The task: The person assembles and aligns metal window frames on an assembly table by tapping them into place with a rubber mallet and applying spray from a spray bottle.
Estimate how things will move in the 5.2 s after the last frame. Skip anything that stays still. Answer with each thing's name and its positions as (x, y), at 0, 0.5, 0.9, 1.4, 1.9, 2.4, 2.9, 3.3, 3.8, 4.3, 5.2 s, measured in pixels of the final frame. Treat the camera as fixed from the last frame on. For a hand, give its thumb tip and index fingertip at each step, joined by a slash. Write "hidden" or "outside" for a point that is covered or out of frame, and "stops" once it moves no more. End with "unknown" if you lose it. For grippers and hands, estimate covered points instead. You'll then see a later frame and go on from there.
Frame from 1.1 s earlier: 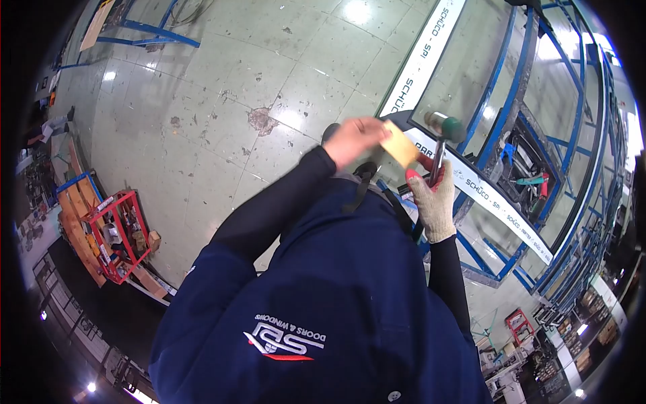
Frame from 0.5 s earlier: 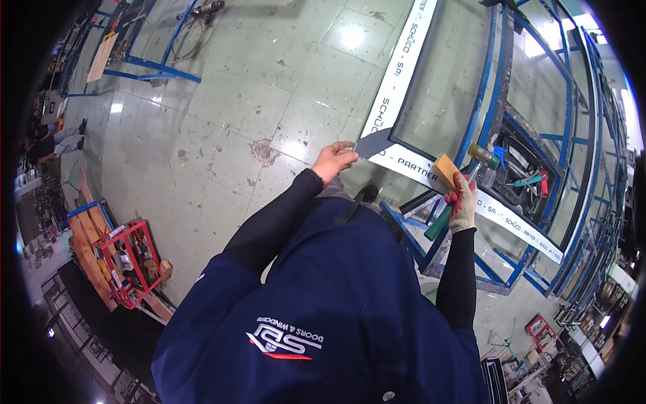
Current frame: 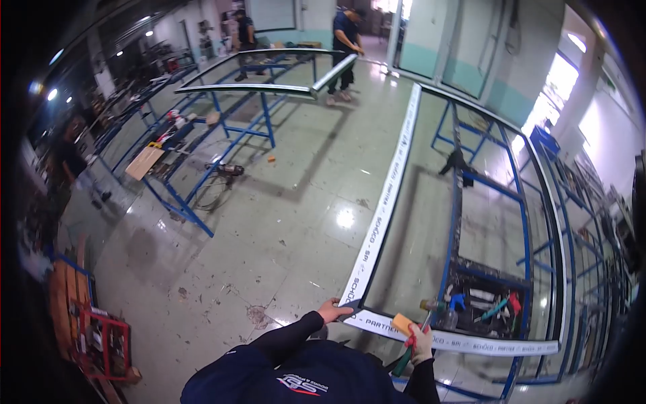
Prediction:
rubber mallet with green handle: (422, 328) (423, 328) (422, 328) (424, 333) (414, 345) (422, 326) (423, 331) stops
left hand: (352, 309)/(340, 301) (349, 308)/(340, 301) (339, 314)/(337, 309) (356, 320)/(354, 317) (336, 314)/(334, 316) (355, 309)/(337, 300) (361, 308)/(333, 303) (356, 308)/(338, 304) (343, 312)/(339, 312) (336, 315)/(334, 309) (359, 308)/(339, 297)

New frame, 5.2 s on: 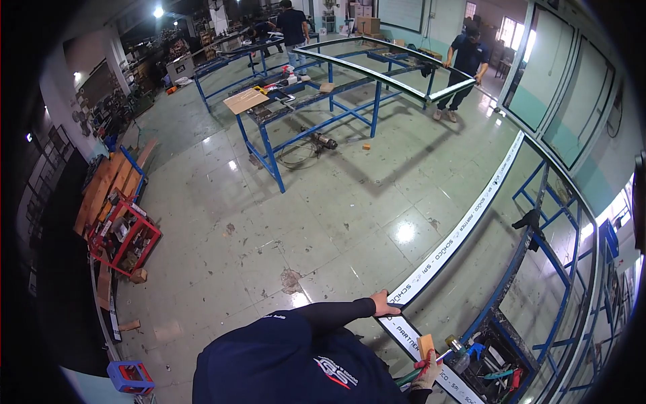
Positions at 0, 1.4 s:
left hand: (399, 313)/(385, 295) (382, 311)/(382, 307)

